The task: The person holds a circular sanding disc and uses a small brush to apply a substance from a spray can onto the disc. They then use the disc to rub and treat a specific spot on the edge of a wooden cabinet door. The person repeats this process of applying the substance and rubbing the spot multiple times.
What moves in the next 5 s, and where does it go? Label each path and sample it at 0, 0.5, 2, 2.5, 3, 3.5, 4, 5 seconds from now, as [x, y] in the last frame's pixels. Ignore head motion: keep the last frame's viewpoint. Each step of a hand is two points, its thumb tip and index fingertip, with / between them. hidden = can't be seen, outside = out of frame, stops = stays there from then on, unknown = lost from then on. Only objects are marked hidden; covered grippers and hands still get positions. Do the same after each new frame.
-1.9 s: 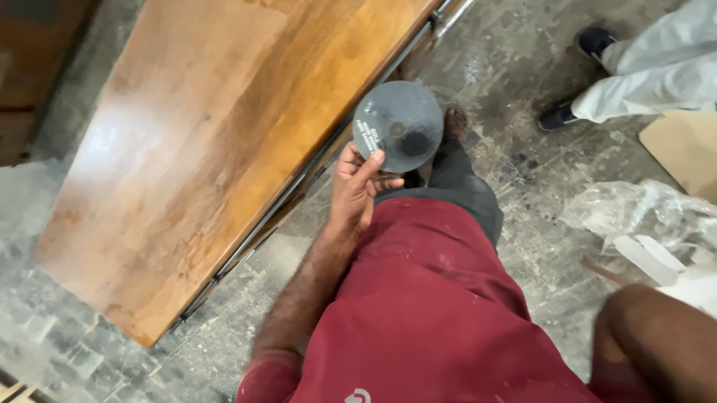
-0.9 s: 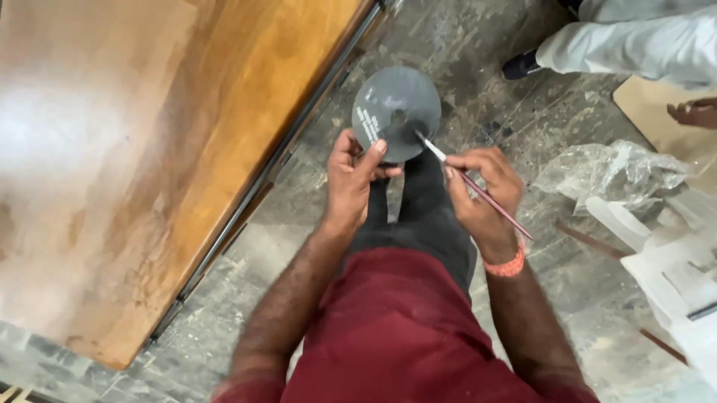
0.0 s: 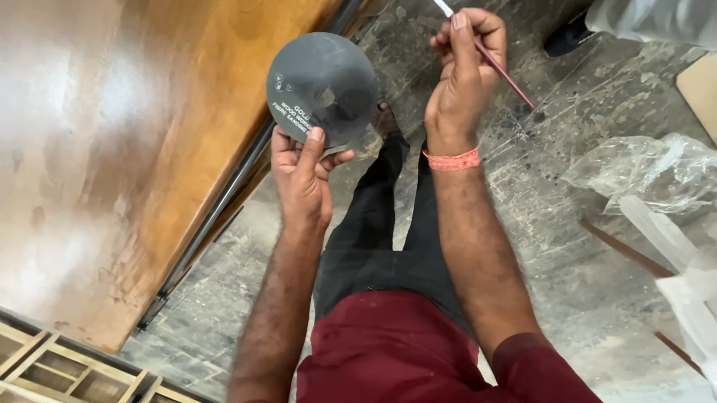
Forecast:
gray sanding disc: [323, 91] [319, 93] [311, 90] [303, 95] [308, 106] [307, 108] [315, 105] [329, 101]
small maroon-handled paintbrush: [479, 47] [468, 36] [463, 44] [460, 42] [457, 42] [459, 46] [474, 112] [451, 177]
left hand: [317, 130]/[305, 115] [311, 133]/[300, 118] [304, 132]/[294, 121] [298, 137]/[288, 123] [302, 143]/[292, 129] [300, 144]/[289, 131] [306, 143]/[296, 130] [320, 143]/[314, 137]
right hand: [463, 20]/[467, 23] [448, 10]/[450, 11] [442, 12]/[446, 13] [436, 13]/[442, 14] [441, 14]/[447, 14] [437, 19]/[444, 19] [448, 86]/[458, 87] [403, 148]/[416, 148]

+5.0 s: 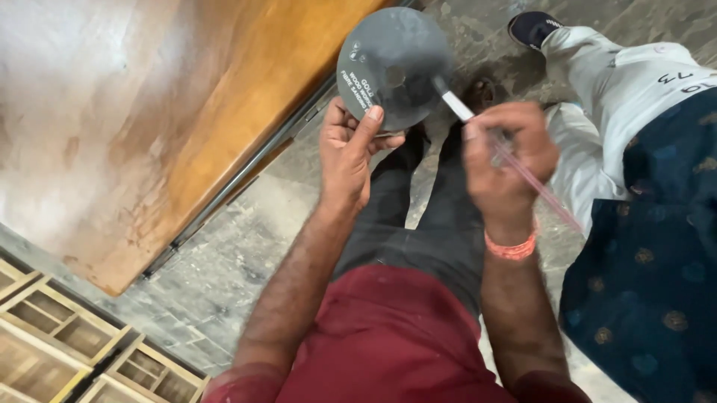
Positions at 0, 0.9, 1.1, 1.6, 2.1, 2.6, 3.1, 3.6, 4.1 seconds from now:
gray sanding disc: [394, 69] [353, 80] [349, 83] [341, 79] [340, 89] [337, 82] [348, 86] [452, 79] outside
small maroon-handled paintbrush: [506, 154] [538, 27] [530, 31] [523, 31] [517, 35] [524, 31] [555, 57] [553, 192] outside
left hand: [378, 109]/[371, 103] [341, 118]/[332, 106] [338, 119]/[329, 109] [332, 117]/[323, 104] [330, 123]/[321, 112] [327, 119]/[318, 110] [338, 121]/[327, 108] [431, 120]/[415, 92] [453, 27]/[442, 7]
right hand: [463, 122]/[478, 122] [523, 3]/outside [518, 3]/outside [507, 6]/[514, 4] [501, 8]/[508, 6] [505, 4]/[510, 2] [535, 31]/[543, 29] [522, 153]/[545, 150] outside

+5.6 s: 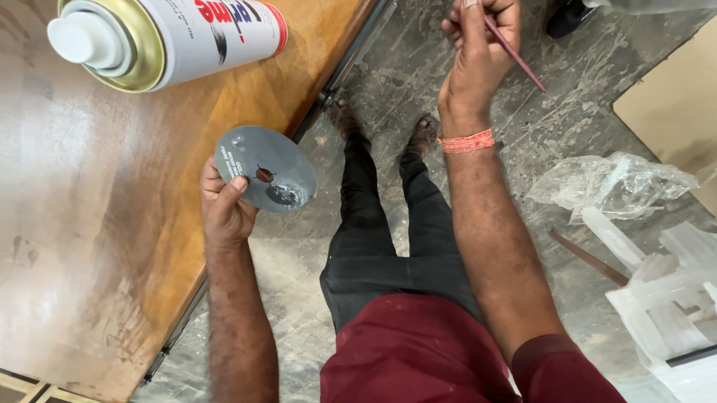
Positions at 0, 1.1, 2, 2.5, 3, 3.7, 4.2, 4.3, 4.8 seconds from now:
gray sanding disc: [266, 170] [266, 170] [266, 169] [265, 170] [265, 170] [263, 170] [266, 170] [267, 169] [385, 161]
small maroon-handled paintbrush: [495, 31] [492, 36] [498, 38] [500, 37] [497, 37] [496, 35] [495, 67] [497, 90] [528, 223]
left hand: [242, 178]/[237, 160] [242, 181]/[236, 161] [241, 179]/[236, 159] [242, 180]/[236, 160] [241, 180]/[235, 161] [239, 181]/[235, 160] [241, 181]/[237, 160] [243, 181]/[238, 160] [355, 181]/[351, 162]
right hand: outside/[479, 6] [470, 0]/[475, 5] [469, 2]/[477, 4] [471, 2]/[478, 6] [470, 4]/[478, 2] outside/[478, 4] [475, 38]/[481, 40] [478, 62]/[484, 63] [504, 196]/[519, 197]

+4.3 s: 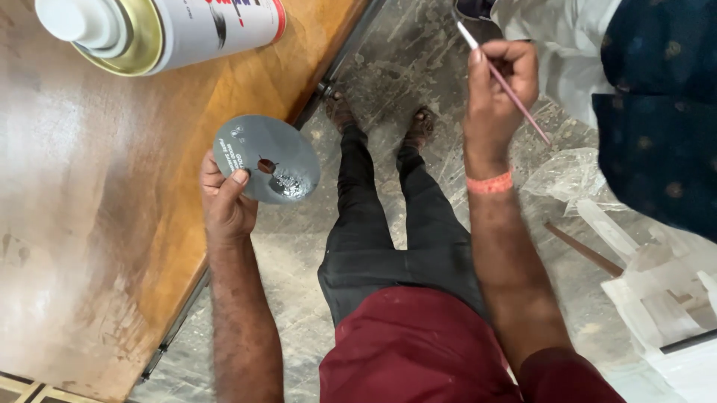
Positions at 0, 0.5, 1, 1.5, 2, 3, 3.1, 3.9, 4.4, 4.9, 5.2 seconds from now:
gray sanding disc: [267, 160] [387, 151] [432, 165] [443, 163] [456, 155] [279, 127] [280, 128] [286, 141] [288, 138] [282, 135] [279, 134]
small maroon-handled paintbrush: [500, 78] [533, 212] [509, 274] [542, 289] [557, 279] [539, 42] [531, 29] [520, 9] outside outside outside
left hand: [243, 173]/[236, 152] [357, 171]/[352, 153] [408, 185]/[405, 174] [418, 185]/[415, 175] [429, 176]/[422, 167] [256, 150]/[243, 134] [257, 149]/[245, 135] [264, 165]/[254, 142] [265, 160]/[255, 139] [260, 156]/[250, 134] [257, 157]/[246, 137]
right hand: [481, 50]/[487, 51] [509, 185]/[524, 185] [476, 244]/[490, 243] [503, 247]/[515, 250] [515, 242]/[527, 248] [507, 24]/[515, 18] [498, 8]/[506, 3] unknown

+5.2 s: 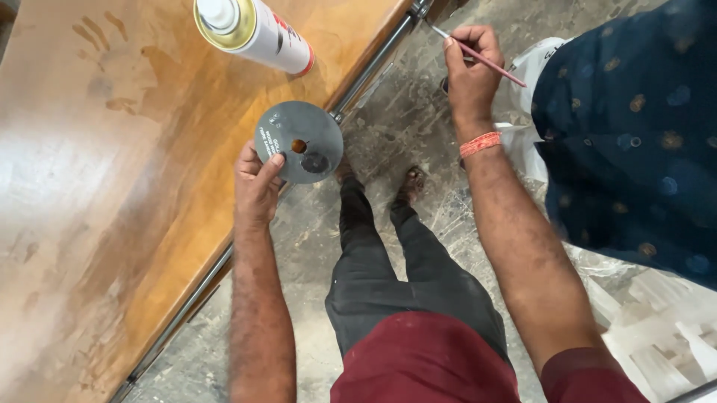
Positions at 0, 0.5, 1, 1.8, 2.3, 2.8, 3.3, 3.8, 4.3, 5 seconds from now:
gray sanding disc: [299, 142] [298, 144] [301, 147] [339, 260] [158, 221] [331, 156] [542, 180] [587, 199] [606, 194] [686, 210]
small maroon-handled paintbrush: [473, 53] [474, 55] [498, 105] [382, 346] [222, 264] [359, 217] [530, 245] [577, 259] [603, 248] [643, 256]
white spray can: [260, 32] [260, 32] [260, 32] [260, 32] [267, 50] [559, 318] [645, 384] outside [670, 395] [685, 345]
left hand: [279, 158]/[272, 143] [278, 159]/[271, 143] [283, 162]/[277, 148] [320, 285]/[327, 257] [144, 250]/[143, 230] [307, 179]/[305, 156] [512, 202]/[511, 177] [563, 222]/[562, 195] [590, 217]/[587, 193] [651, 222]/[652, 221]
right hand: [450, 37]/[458, 37] [448, 40]/[456, 40] [466, 88]/[473, 89] [369, 303]/[349, 287] [230, 85]/outside [698, 358]/outside outside outside outside outside

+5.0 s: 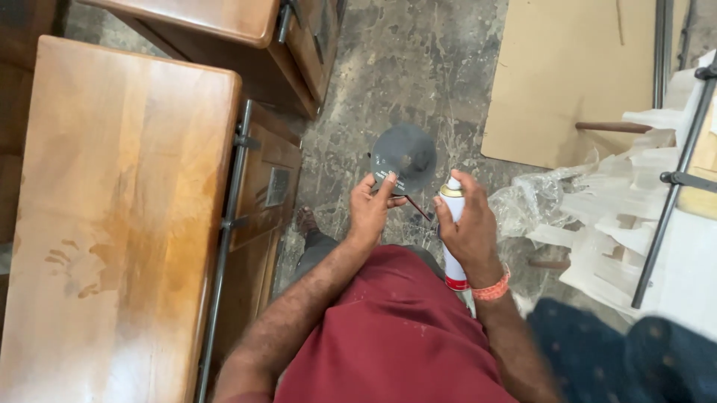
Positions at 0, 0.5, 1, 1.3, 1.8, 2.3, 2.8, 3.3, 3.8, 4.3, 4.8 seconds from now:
gray sanding disc: [403, 160] [415, 160] [416, 165] [413, 166] [392, 166] [198, 240] [124, 259] [143, 224] [273, 168] [337, 177] [364, 180]
small maroon-handled paintbrush: [407, 197] [415, 199] [415, 200] [414, 202] [397, 203] [239, 254] [169, 264] [183, 238] [299, 210] [471, 203] [458, 210]
white spray can: [455, 234] [456, 230] [457, 232] [455, 234] [449, 220] [296, 145] [133, 120] [145, 126] stops
left hand: [391, 177]/[397, 176] [402, 178]/[407, 176] [402, 180]/[407, 177] [400, 181]/[405, 177] [380, 185]/[385, 181] [205, 261]/[208, 252] [123, 281]/[128, 272] [141, 252]/[145, 245] [257, 190]/[268, 187] [327, 198]/[331, 193] [349, 195]/[352, 187]
right hand: [437, 200]/[460, 171] [438, 196]/[458, 169] [439, 199]/[460, 172] [436, 206]/[455, 179] [431, 209]/[468, 178] [270, 166]/[292, 93] [107, 144]/[74, 65] [176, 144]/[161, 93] [292, 219]/[285, 200] [456, 197]/[463, 194] [450, 206]/[461, 202]

